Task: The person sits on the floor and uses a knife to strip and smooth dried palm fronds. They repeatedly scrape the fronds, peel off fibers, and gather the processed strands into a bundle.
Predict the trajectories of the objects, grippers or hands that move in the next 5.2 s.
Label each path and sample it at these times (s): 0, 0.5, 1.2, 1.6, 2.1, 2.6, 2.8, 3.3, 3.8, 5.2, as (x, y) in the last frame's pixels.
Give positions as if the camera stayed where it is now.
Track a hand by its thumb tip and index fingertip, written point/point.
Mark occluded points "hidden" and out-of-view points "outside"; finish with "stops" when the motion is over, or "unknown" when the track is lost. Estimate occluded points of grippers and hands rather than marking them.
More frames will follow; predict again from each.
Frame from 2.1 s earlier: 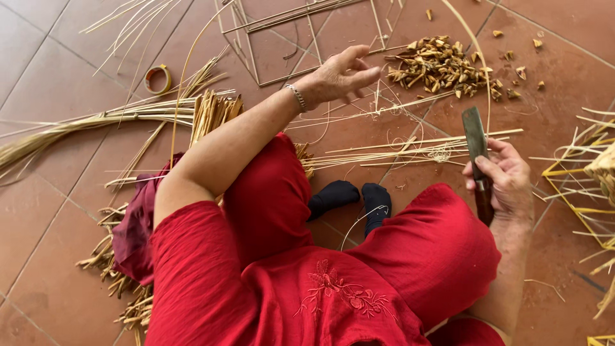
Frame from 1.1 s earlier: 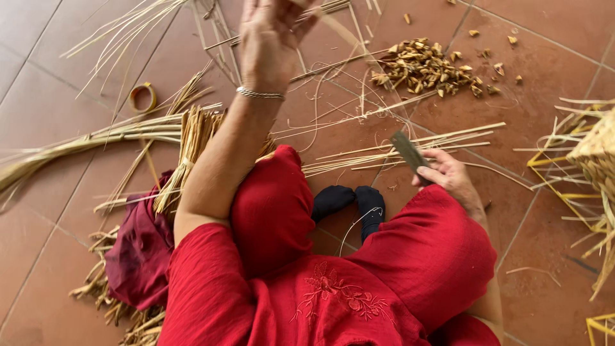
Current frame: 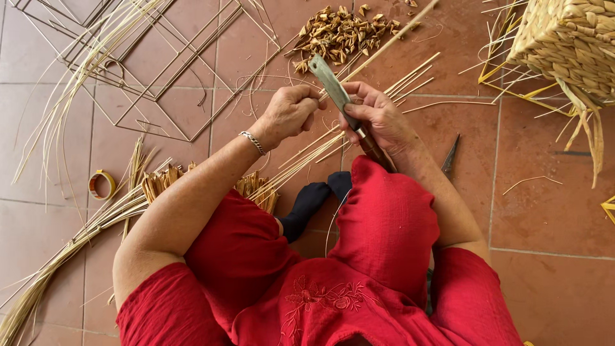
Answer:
knife with wooden handle: (350, 111) (353, 102) (351, 101) (349, 104) (373, 94) (358, 103) (366, 100) (401, 86) (437, 82) (409, 78)
single long palm strip: (354, 73) (341, 82) (326, 91) (331, 94) (336, 94) (337, 104) (340, 102) (356, 97) (367, 94) (295, 117)
left hand: (313, 102)/(322, 107) (315, 106)/(321, 112) (302, 102)/(302, 88) (310, 120)/(315, 95) (315, 113)/(315, 118) (322, 116)/(326, 122) (321, 117)/(326, 125) (321, 122)/(326, 129) (297, 139)/(300, 134) (124, 217)/(124, 220)
right hand: (348, 102)/(338, 89) (353, 88)/(350, 81) (353, 90)/(346, 81) (349, 93)/(342, 87) (372, 80)/(367, 70) (360, 93)/(357, 88) (368, 89)/(366, 86) (403, 70)/(404, 70) (441, 59)/(441, 58) (408, 59)/(410, 55)

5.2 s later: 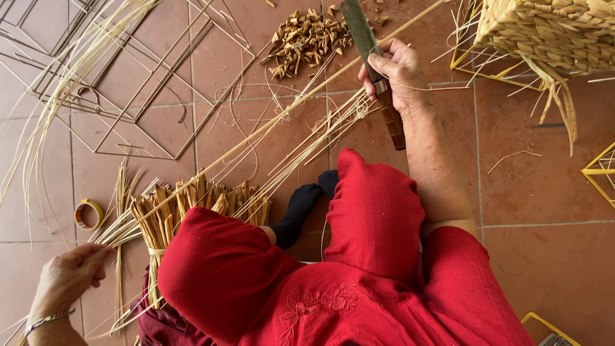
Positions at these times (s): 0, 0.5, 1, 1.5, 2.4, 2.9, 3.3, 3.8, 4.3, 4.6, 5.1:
knife with wooden handle: (376, 73) (331, 97) (372, 84) (430, 71) (325, 112) (366, 90) (344, 101) (386, 84) (427, 74) (457, 69) (527, 67)
single long palm strip: (269, 125) (298, 113) (315, 108) (325, 104) (293, 103) (299, 101) (304, 109) (320, 105) (333, 101) (339, 100) (327, 107)
left hand: (110, 249)/(111, 252) (275, 144)/(271, 129) (271, 144)/(276, 146) (256, 152)/(260, 152) (281, 119)/(285, 112) (273, 128)/(276, 129) (281, 133)/(283, 132) (270, 144)/(273, 144) (260, 151)/(263, 149) (252, 153)/(254, 152) (236, 152)/(239, 150)
right hand: (372, 54)/(374, 51) (330, 87)/(330, 82) (370, 72)/(371, 70) (437, 40)/(438, 37) (326, 100)/(314, 86) (362, 73)/(356, 62) (339, 89)/(337, 84) (386, 67)/(386, 62) (424, 52)/(427, 47) (456, 41)/(458, 35) (550, 26)/(550, 26)

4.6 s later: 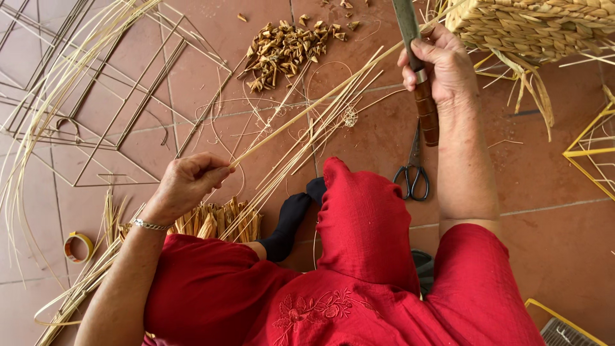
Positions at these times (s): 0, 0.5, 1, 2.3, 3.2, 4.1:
knife with wooden handle: (418, 67) (488, 57) (371, 99) (382, 82) (305, 121) (408, 73)
single long palm strip: (307, 110) (299, 117) (260, 99) (306, 111) (277, 122) (308, 112)
left hand: (229, 171)/(231, 169) (213, 172)/(217, 169) (237, 132)/(236, 129) (248, 160)/(254, 163) (264, 143)/(267, 141) (245, 163)/(249, 162)
right hand: (413, 40)/(415, 35) (503, 17)/(503, 17) (373, 83)/(358, 66) (380, 64)/(379, 57) (303, 111)/(298, 104) (406, 48)/(410, 44)

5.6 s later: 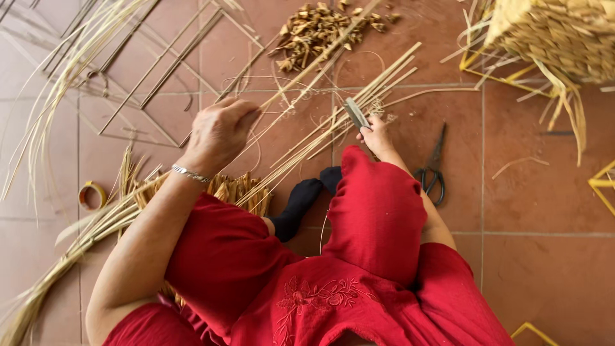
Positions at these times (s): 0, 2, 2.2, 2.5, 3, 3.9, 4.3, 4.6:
knife with wooden handle: (361, 120) (346, 141) (346, 141) (346, 141) (346, 141) (396, 142) (412, 149) (410, 151)
bundle of thin palm strips: (317, 137) (317, 137) (317, 137) (317, 137) (317, 137) (307, 155) (322, 145) (318, 117)
left hand: (259, 113)/(256, 111) (29, 134)/(25, 128) unknown
right hand: (362, 126)/(362, 121) (363, 9)/(355, 6) (387, 51)/(386, 48) (379, 109)/(384, 105) (360, 169)/(372, 147) (398, 152)/(408, 150) (410, 163)/(421, 161) (408, 167)/(421, 163)

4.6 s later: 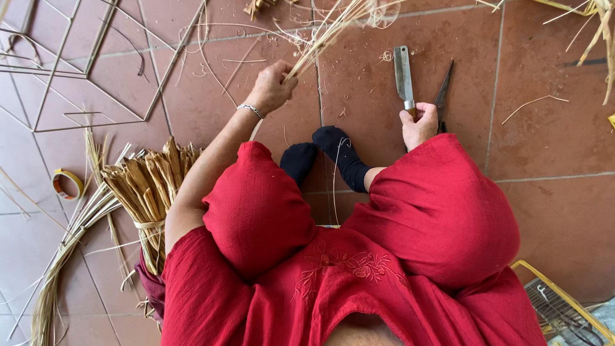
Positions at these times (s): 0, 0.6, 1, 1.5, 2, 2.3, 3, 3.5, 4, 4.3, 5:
knife with wooden handle: (406, 94) (397, 111) stops
bundle of thin palm strips: (300, 65) (280, 124) (211, 137) (128, 161) (126, 72) (55, 125) (19, 121) outside outside (135, 113) (253, 84)
left hand: (295, 80)/(292, 76) (274, 73)/(265, 75) (245, 82)/(242, 79) (230, 75)/(229, 78) (246, 76)/(234, 53) (199, 41)/(218, 34) outside/(23, 38) outside (71, 48)/(88, 40) (153, 47)/(168, 37) (249, 95)/(258, 89)
right hand: (403, 113)/(417, 107) (319, 62)/(326, 29) (284, 51)/(285, 45) (266, 63)/(261, 53) (273, 44)/(269, 45) (268, 56)/(255, 53) (312, 53)/(312, 56) (363, 17)/(367, 10) (272, 13)/outside outside (283, 11)/(275, 10)

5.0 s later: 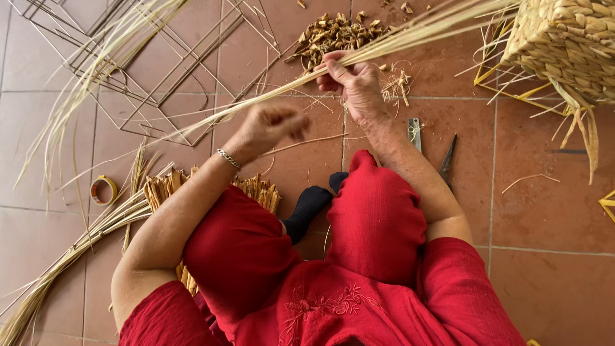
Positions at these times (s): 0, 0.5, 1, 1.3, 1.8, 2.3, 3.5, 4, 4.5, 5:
bundle of thin palm strips: (317, 74) (310, 89) (315, 83) (295, 77) (288, 81) (304, 89) (312, 91) (312, 95) (324, 97) (323, 102)
left hand: (296, 111)/(303, 110) (304, 95)/(303, 96) (305, 92)/(310, 94) (289, 88)/(295, 88) (286, 88)/(287, 90) (294, 97)/(296, 99) (305, 101)/(307, 106) (302, 103)/(304, 107) (303, 112)/(304, 112) (301, 113)/(304, 113)
right hand: (331, 59)/(325, 58) (336, 79)/(347, 41) (344, 74)/(339, 77) (408, 65)/(401, 62) (401, 74)/(422, 55) (409, 23)/(400, 17) (372, 60)/(370, 56) (379, 63)/(376, 62) (420, 57)/(414, 48) (416, 57)/(410, 49)

